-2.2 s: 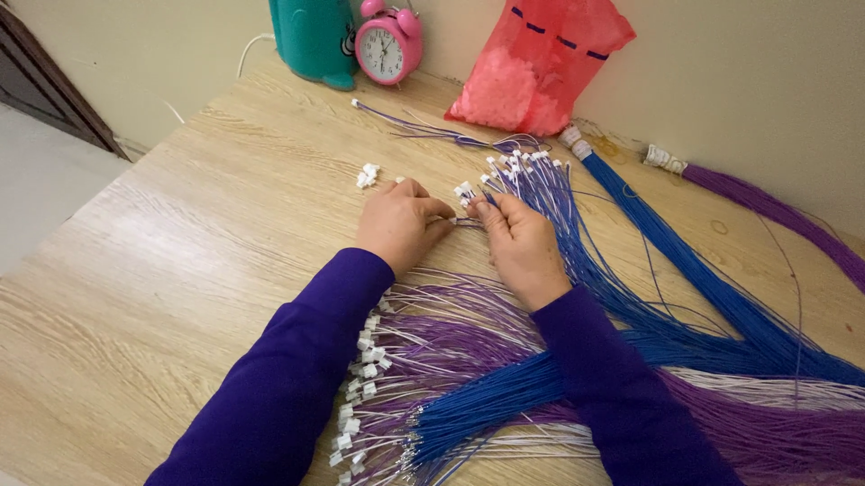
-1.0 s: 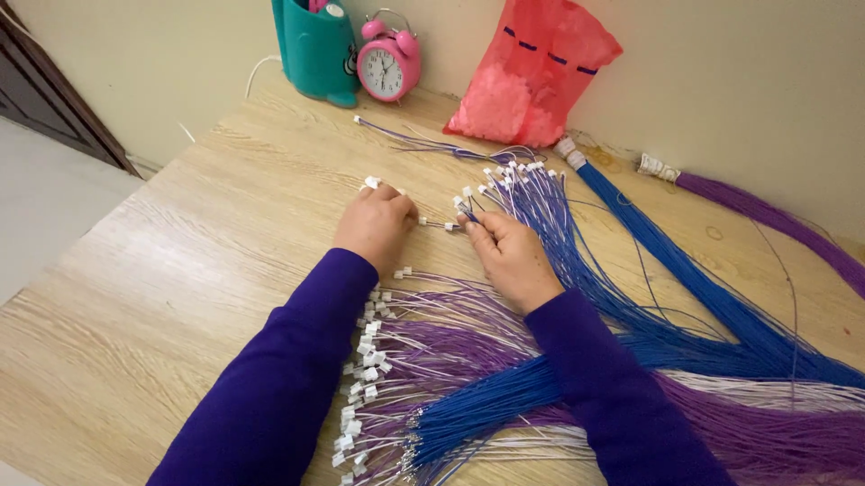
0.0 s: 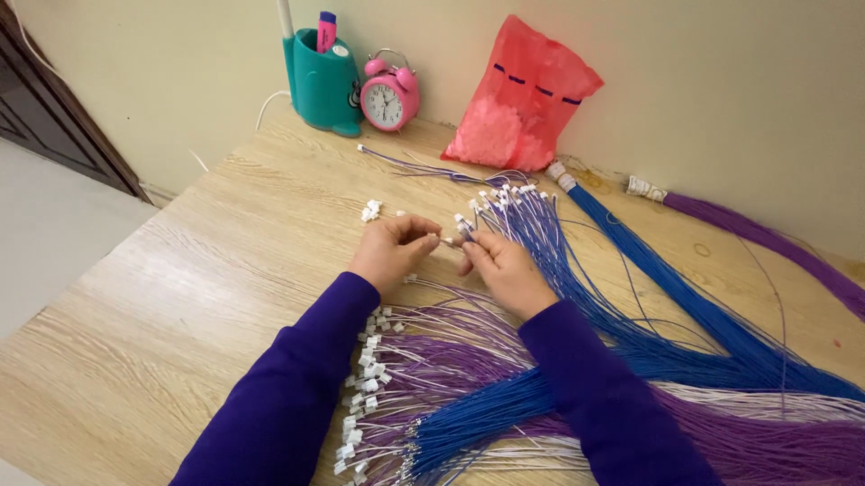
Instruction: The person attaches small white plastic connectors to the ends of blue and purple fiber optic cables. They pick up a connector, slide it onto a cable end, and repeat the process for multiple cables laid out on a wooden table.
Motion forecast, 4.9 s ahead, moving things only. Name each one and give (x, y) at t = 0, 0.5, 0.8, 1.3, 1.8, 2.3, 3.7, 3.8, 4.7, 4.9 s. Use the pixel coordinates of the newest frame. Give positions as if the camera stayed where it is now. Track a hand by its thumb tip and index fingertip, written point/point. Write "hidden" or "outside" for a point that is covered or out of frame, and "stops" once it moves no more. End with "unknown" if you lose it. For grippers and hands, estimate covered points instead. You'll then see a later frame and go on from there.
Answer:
small bunch of blue cables: (468, 236) (460, 244) (460, 247) (481, 245) (478, 245) (477, 248) (464, 246) (460, 250) (484, 248) (483, 252)
cable pair with white connector: (412, 277) (412, 277) (412, 277) (412, 277) (412, 277) (412, 277) (429, 260) (442, 255) (442, 247) (442, 244)
left hand: (434, 242)/(438, 229) (448, 244)/(451, 237) (445, 243)/(447, 238) (437, 242)/(445, 230) (440, 246)/(445, 223) (444, 249)/(449, 228) (429, 267)/(433, 257) (435, 261)/(442, 252) (435, 241)/(448, 236) (436, 244)/(445, 230)
right hand: (467, 244)/(454, 248) (460, 253)/(451, 265) (457, 255)/(451, 258) (463, 248)/(464, 243) (460, 249)/(464, 244) (457, 250)/(462, 245) (468, 255)/(462, 256) (465, 252)/(457, 253) stops

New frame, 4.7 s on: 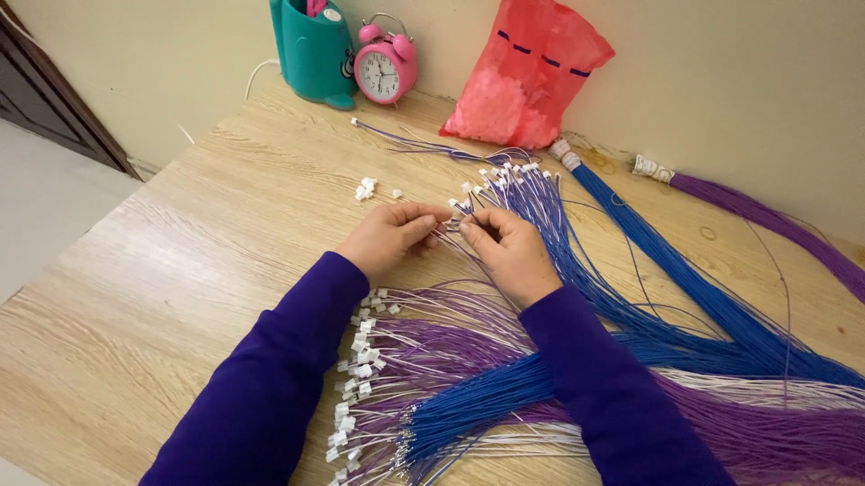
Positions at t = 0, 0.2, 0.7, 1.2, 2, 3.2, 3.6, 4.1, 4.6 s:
small bunch of blue cables: (484, 228) (482, 233) (480, 230) (480, 234) (480, 232) (462, 222) (475, 229) (481, 232) (481, 234)
left hand: (432, 220)/(446, 215) (433, 224)/(442, 209) (440, 228)/(444, 207) (442, 228)/(445, 212) (445, 227)/(449, 217) (430, 219)/(443, 200) (437, 227)/(434, 198) stops

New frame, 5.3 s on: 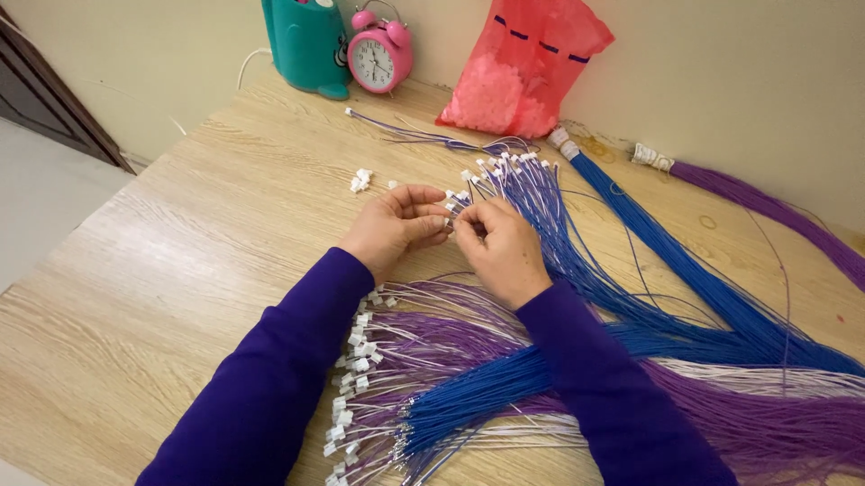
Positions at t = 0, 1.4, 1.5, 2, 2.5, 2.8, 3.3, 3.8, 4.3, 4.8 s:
bunch of purple and white cables with connectors: hidden (414, 261) (427, 233) (413, 201) (409, 201) (417, 227) (422, 244) (441, 240) (424, 238) (431, 234)
small bunch of blue cables: hidden hidden hidden hidden (451, 323) (459, 328) (459, 247) (444, 230) (447, 217) (467, 215)
left hand: (444, 224)/(441, 196) (402, 209)/(419, 217) (398, 202)/(411, 209) (424, 206)/(416, 195) (413, 174)/(408, 177) (404, 196)/(414, 205) (422, 205)/(435, 212) (450, 179)/(454, 206) (427, 202)/(430, 217) (440, 215)/(441, 220)
right hand: (459, 225)/(459, 224) (433, 278)/(447, 274) (437, 261)/(452, 257) (437, 234)/(442, 227) (451, 327)/(453, 311) (473, 322)/(468, 319) (468, 259)/(472, 273) (446, 240)/(454, 251) (452, 220)/(451, 242) (451, 221)/(456, 229)

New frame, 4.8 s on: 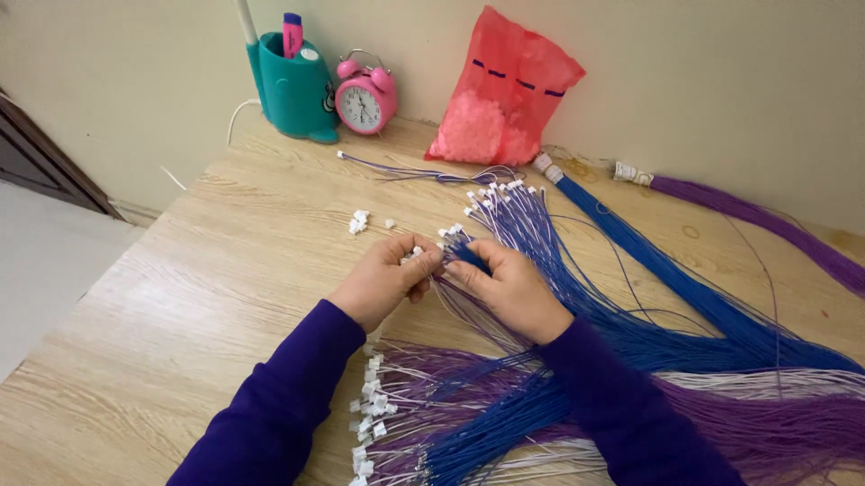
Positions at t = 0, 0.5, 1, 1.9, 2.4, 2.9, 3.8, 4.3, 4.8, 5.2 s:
left hand: (439, 255)/(441, 259) (418, 244)/(427, 244) (425, 254)/(432, 249) (431, 263)/(436, 255) (432, 263)/(436, 255) (431, 265)/(436, 256) (434, 268)/(438, 258) (431, 260)/(437, 251) (429, 262)/(433, 247) (434, 269)/(436, 254)
right hand: (452, 263)/(456, 269) (456, 260)/(455, 259) (453, 264)/(453, 264) (453, 267)/(457, 264) (454, 269)/(458, 270) (453, 265)/(458, 269) (453, 267)/(457, 270) (466, 249)/(459, 245) (458, 262)/(466, 273) (443, 286)/(446, 278)

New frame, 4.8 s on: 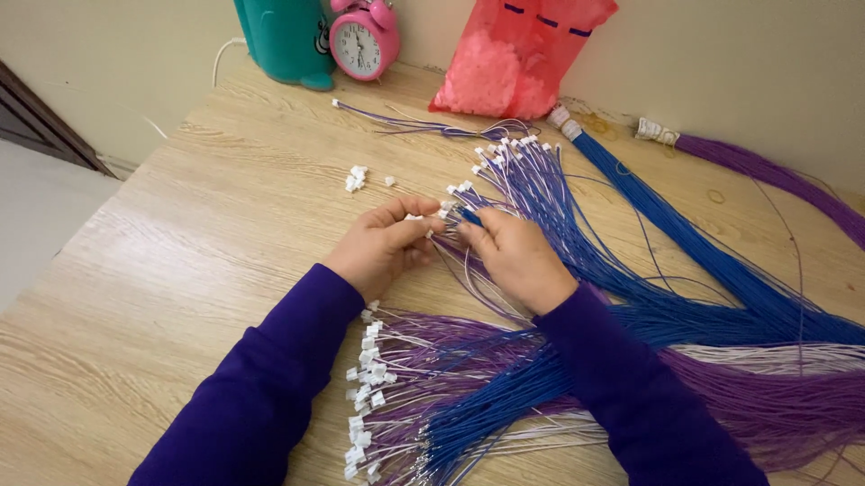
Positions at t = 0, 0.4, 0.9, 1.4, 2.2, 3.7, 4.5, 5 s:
left hand: (433, 224)/(437, 208) (438, 231)/(441, 215) (430, 215)/(438, 209) (440, 218)/(444, 209) (442, 225)/(441, 222) stops
right hand: (464, 225)/(472, 237) (447, 251)/(451, 242) (455, 246)/(455, 236) (449, 247)/(448, 234) (449, 246)/(453, 238) (464, 234)/(467, 236) (464, 235)/(465, 231) (456, 237)/(461, 231)

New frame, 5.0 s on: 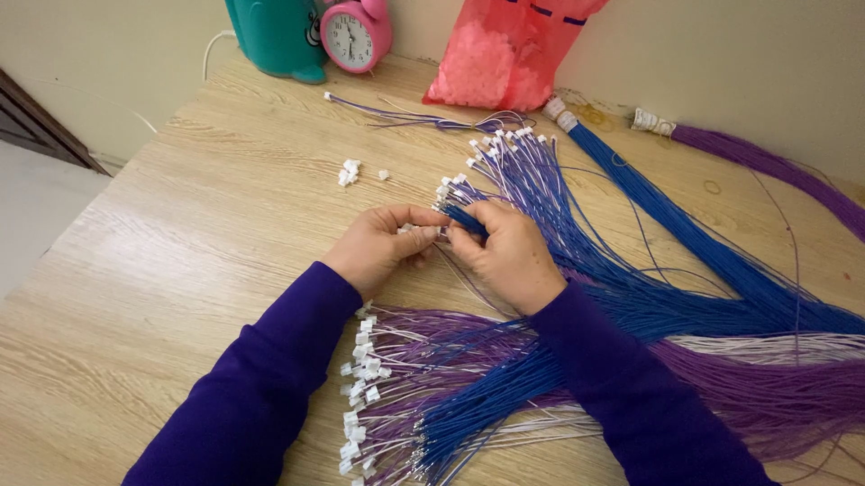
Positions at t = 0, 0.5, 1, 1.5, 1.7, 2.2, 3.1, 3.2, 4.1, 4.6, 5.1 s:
small bunch of blue cables: (465, 220) (475, 204) (468, 216) (471, 206) (468, 214) (470, 219) (467, 219) (466, 219) (464, 219) (464, 216) (469, 207)
left hand: (433, 234)/(439, 222) (434, 217)/(437, 200) (440, 221)/(439, 214) (438, 223)/(438, 223) (438, 221)/(438, 219) (425, 216)/(437, 210) (422, 209)/(436, 203) (418, 205)/(435, 206) (419, 206)/(430, 204) (434, 217)/(443, 195) (428, 209)/(430, 208)
right hand: (451, 231)/(455, 225) (455, 214)/(457, 214) (458, 229)/(460, 233) (463, 216)/(463, 230) (453, 222)/(458, 229) (454, 230)/(460, 230) (451, 229)/(453, 228) (451, 229)/(454, 227) (452, 223)/(450, 223) (452, 223)/(452, 227) (463, 217)/(466, 228)

